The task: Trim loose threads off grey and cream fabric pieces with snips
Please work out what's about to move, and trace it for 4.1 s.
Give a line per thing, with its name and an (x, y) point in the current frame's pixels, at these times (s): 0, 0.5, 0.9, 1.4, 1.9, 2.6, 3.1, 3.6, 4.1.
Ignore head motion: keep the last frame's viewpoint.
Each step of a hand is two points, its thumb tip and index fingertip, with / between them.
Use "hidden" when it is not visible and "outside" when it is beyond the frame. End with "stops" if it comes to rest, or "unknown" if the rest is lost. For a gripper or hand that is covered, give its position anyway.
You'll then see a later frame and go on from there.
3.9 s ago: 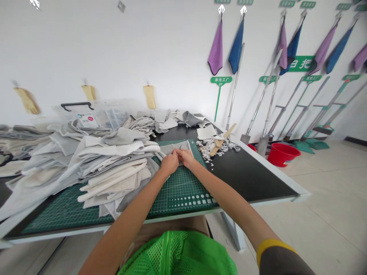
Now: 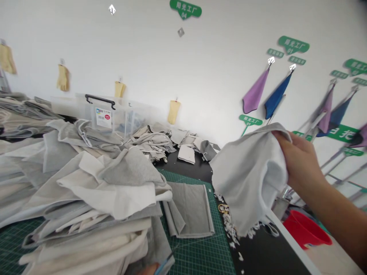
grey fabric piece with pale backing: (251, 177) outside outside outside outside outside outside outside outside
blue thread snips: hidden (135, 259) outside hidden hidden hidden hidden hidden hidden
right hand: (273, 132)/(267, 137) outside outside outside outside outside outside outside outside

